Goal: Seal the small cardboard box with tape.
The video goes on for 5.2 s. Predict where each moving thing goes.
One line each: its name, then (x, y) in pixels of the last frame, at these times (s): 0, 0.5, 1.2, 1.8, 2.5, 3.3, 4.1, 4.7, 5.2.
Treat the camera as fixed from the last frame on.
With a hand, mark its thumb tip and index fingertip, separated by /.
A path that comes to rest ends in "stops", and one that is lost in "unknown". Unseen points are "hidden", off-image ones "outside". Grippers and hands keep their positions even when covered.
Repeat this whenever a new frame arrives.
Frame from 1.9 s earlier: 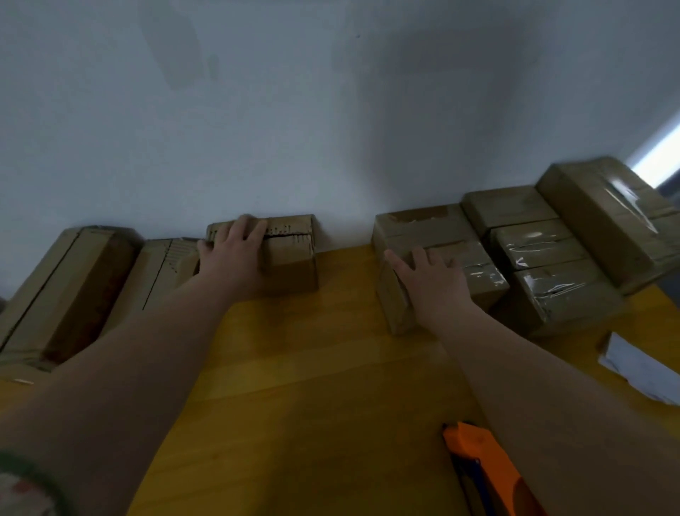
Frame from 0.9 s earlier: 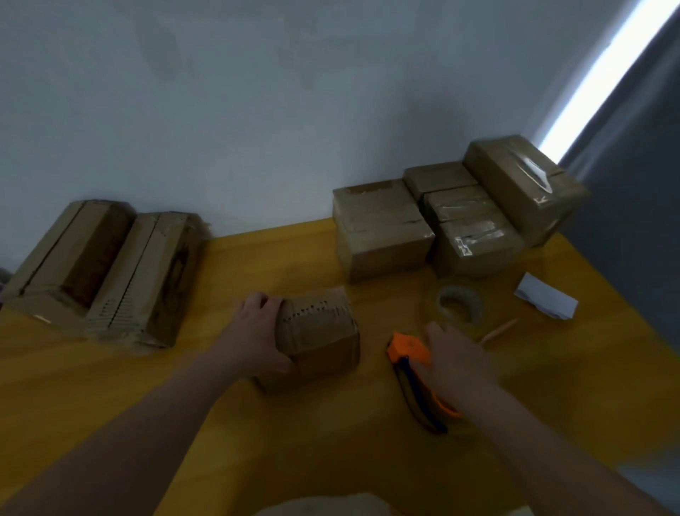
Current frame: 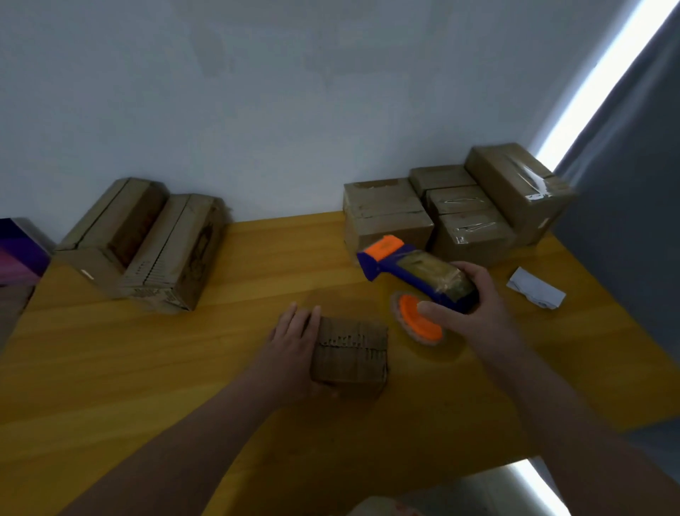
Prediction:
small cardboard box with red-lettered label: (344, 356) (344, 372) (325, 366) (325, 366) (325, 366) (340, 368) (327, 345) (323, 336) (310, 326)
orange and blue tape dispenser: (421, 285) (363, 310) (370, 307) (371, 322) (357, 328) (365, 329) (422, 343) (413, 346) (409, 347)
left hand: (337, 390)/(318, 302) (349, 394)/(333, 310) (284, 288)/(304, 314) (264, 325)/(265, 336) (278, 337)/(276, 351) (324, 384)/(327, 314) (309, 363)/(308, 293) (336, 364)/(318, 303) (362, 367)/(343, 325)
right hand: (413, 305)/(441, 263) (368, 332)/(377, 277) (381, 337)/(382, 279) (373, 331)/(362, 291) (353, 333)/(345, 295) (364, 324)/(356, 290) (420, 333)/(417, 319) (418, 336)/(412, 318) (414, 340)/(408, 322)

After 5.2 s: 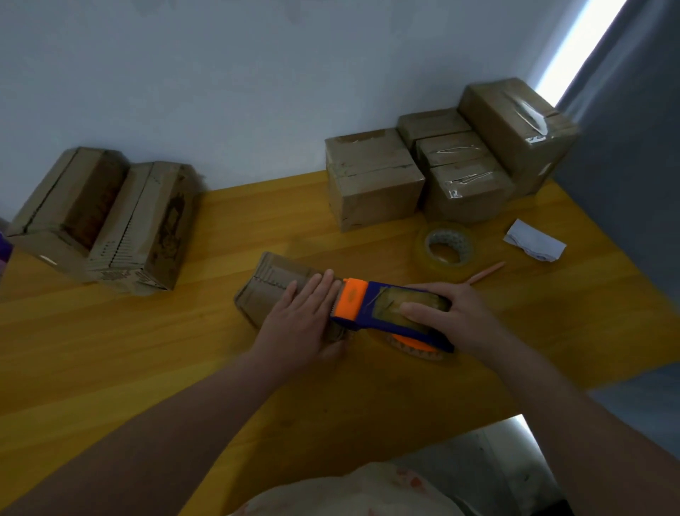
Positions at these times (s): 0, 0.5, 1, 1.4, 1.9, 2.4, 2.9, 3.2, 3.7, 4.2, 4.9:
small cardboard box with red-lettered label: (289, 300) (297, 300) (290, 294) (297, 286) (305, 272) (311, 272) stops
orange and blue tape dispenser: (397, 314) (437, 332) (396, 326) (417, 326) (414, 305) (419, 305) (398, 273) (376, 283) (409, 307) (400, 308) (384, 312)
left hand: (350, 337)/(329, 294) (341, 336)/(335, 274) (342, 336)/(343, 279) (327, 325)/(340, 272) (337, 307)/(346, 262) (313, 309)/(320, 258) (321, 234)/(324, 259) (314, 269)/(313, 272) (257, 292)/(254, 310) (270, 293)/(270, 314) (275, 287)/(292, 302)
right hand: (400, 308)/(395, 288) (440, 324)/(433, 310) (379, 289)/(400, 309) (401, 288)/(420, 312) (427, 290)/(426, 271) (419, 324)/(437, 286) (408, 310)/(409, 241) (386, 315)/(378, 241) (423, 339)/(399, 268) (411, 334)/(387, 271) (394, 341)/(374, 276)

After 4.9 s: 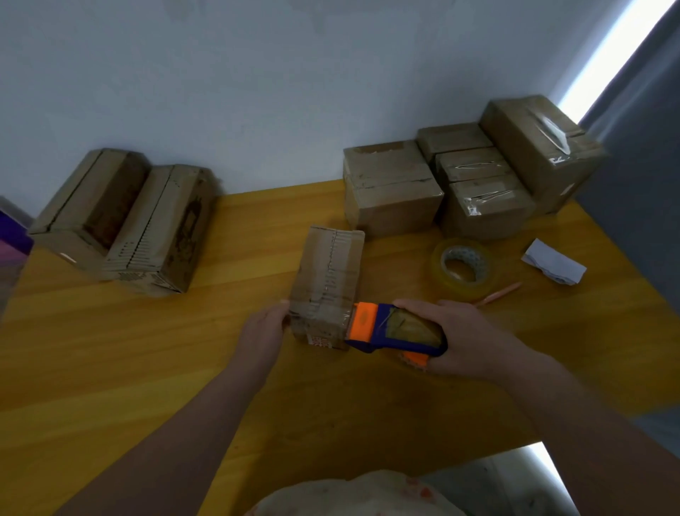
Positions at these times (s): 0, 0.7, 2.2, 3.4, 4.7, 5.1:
small cardboard box with red-lettered label: (327, 287) (328, 285) (332, 284) (317, 329) (334, 325) (335, 328)
orange and blue tape dispenser: (399, 331) (396, 339) (402, 339) (414, 350) (415, 360) (415, 360)
left hand: (290, 297)/(306, 313) (353, 366)/(346, 296) (333, 343)/(350, 290) (332, 271)/(348, 278) (347, 332)/(352, 283) (346, 329)/(357, 290)
right hand: (408, 361)/(391, 293) (403, 369)/(390, 294) (403, 348)/(378, 310) (385, 326)/(388, 289) (364, 286)/(359, 299) (374, 284)/(378, 316)

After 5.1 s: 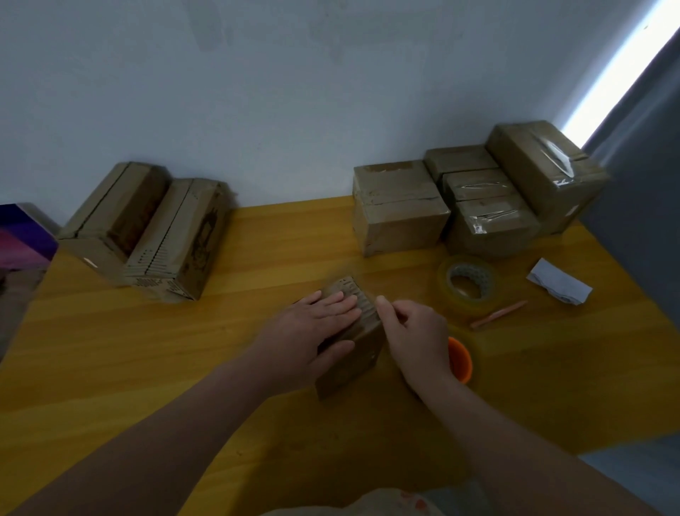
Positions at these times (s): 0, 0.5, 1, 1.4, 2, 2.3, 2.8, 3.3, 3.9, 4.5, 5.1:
small cardboard box with red-lettered label: (342, 338) (340, 335) (343, 337) (345, 340) (348, 342) (339, 345) (342, 347) (349, 347) (355, 351) (353, 317) (338, 305)
orange and blue tape dispenser: (450, 362) (450, 362) (450, 362) (450, 362) (450, 362) (450, 362) (450, 362) (450, 362) (420, 353) (432, 321) (451, 313)
left hand: (354, 339)/(364, 302) (342, 305)/(332, 259) (343, 304)/(358, 270) (348, 303)/(361, 272) (348, 317)/(347, 300) (330, 305)/(343, 302) (330, 299)/(337, 293) (336, 297)/(340, 292) (388, 345)/(366, 267) (317, 332)/(341, 253) (322, 303)/(344, 276)
right hand: (381, 297)/(384, 329) (359, 270)/(360, 278) (359, 275)/(360, 282) (373, 277)/(368, 284) (370, 278)/(355, 277) (344, 321)/(349, 273) (344, 371)/(345, 284) (372, 378)/(371, 320) (404, 359)/(415, 342) (441, 327)/(426, 300) (438, 338)/(474, 295)

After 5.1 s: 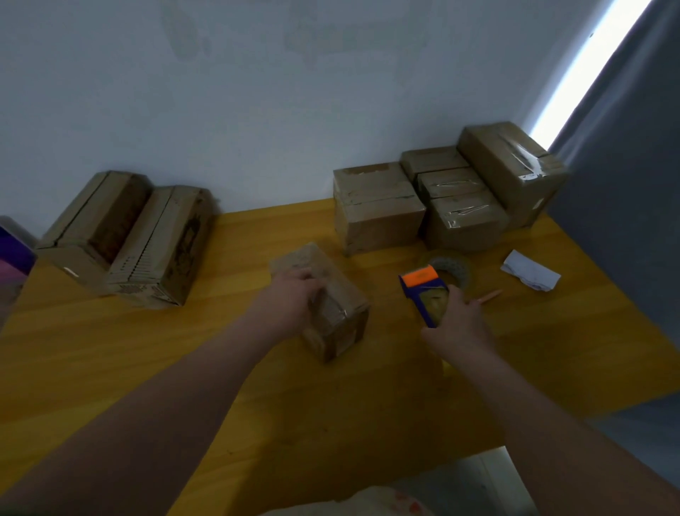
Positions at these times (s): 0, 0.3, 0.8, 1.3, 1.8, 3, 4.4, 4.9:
small cardboard box with red-lettered label: (322, 300) (322, 297) (325, 286) (323, 286) (323, 286) (323, 286) (319, 282) (317, 283)
orange and blue tape dispenser: (429, 302) (439, 307) (425, 287) (389, 299) (402, 314) (380, 320) (404, 328) (370, 329)
left hand: (306, 299)/(326, 272) (347, 326)/(347, 277) (317, 314)/(349, 285) (338, 278)/(338, 281) (275, 286)/(274, 299) (283, 303)/(278, 311) (330, 353)/(330, 287) (315, 342)/(329, 288)
right hand: (418, 327)/(450, 284) (429, 327)/(458, 290) (431, 323)/(438, 263) (388, 333)/(395, 269) (412, 347)/(395, 277) (388, 351)/(378, 288) (407, 361)/(396, 295) (376, 347)/(358, 298)

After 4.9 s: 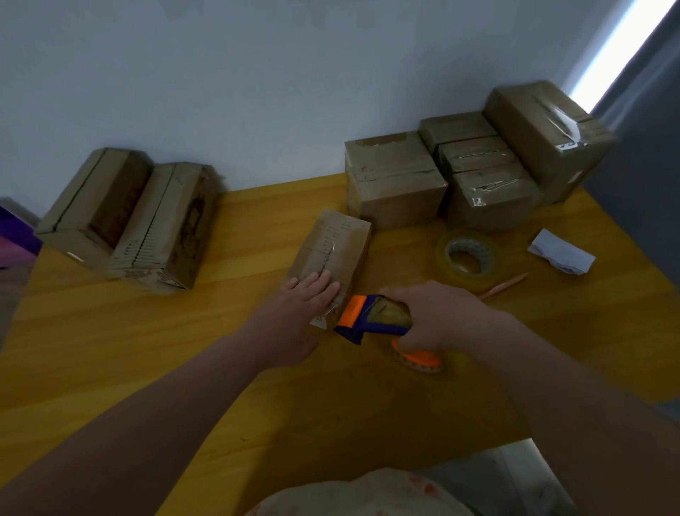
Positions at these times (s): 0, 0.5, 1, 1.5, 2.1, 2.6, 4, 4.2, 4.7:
small cardboard box with red-lettered label: (328, 268) (329, 267) (331, 268) (312, 302) (336, 318) (339, 315) (340, 320) (341, 318) (335, 317)
orange and blue tape dispenser: (387, 323) (402, 327) (417, 313) (420, 346) (426, 350) stops
left hand: (327, 332)/(341, 274) (316, 306)/(343, 268) (303, 315)/(331, 286) (324, 238)/(334, 245) (354, 291)/(361, 256) (355, 296)/(363, 262) (352, 315)/(359, 303) (344, 312)/(361, 300) (335, 291)/(331, 245)
right hand: (392, 340)/(373, 286) (403, 338)/(392, 304) (413, 309)/(420, 268) (402, 353)/(409, 304) (365, 323)/(373, 269) (395, 296)/(387, 277) (372, 271)/(377, 297) (385, 255)/(391, 296) (349, 248)/(347, 254)

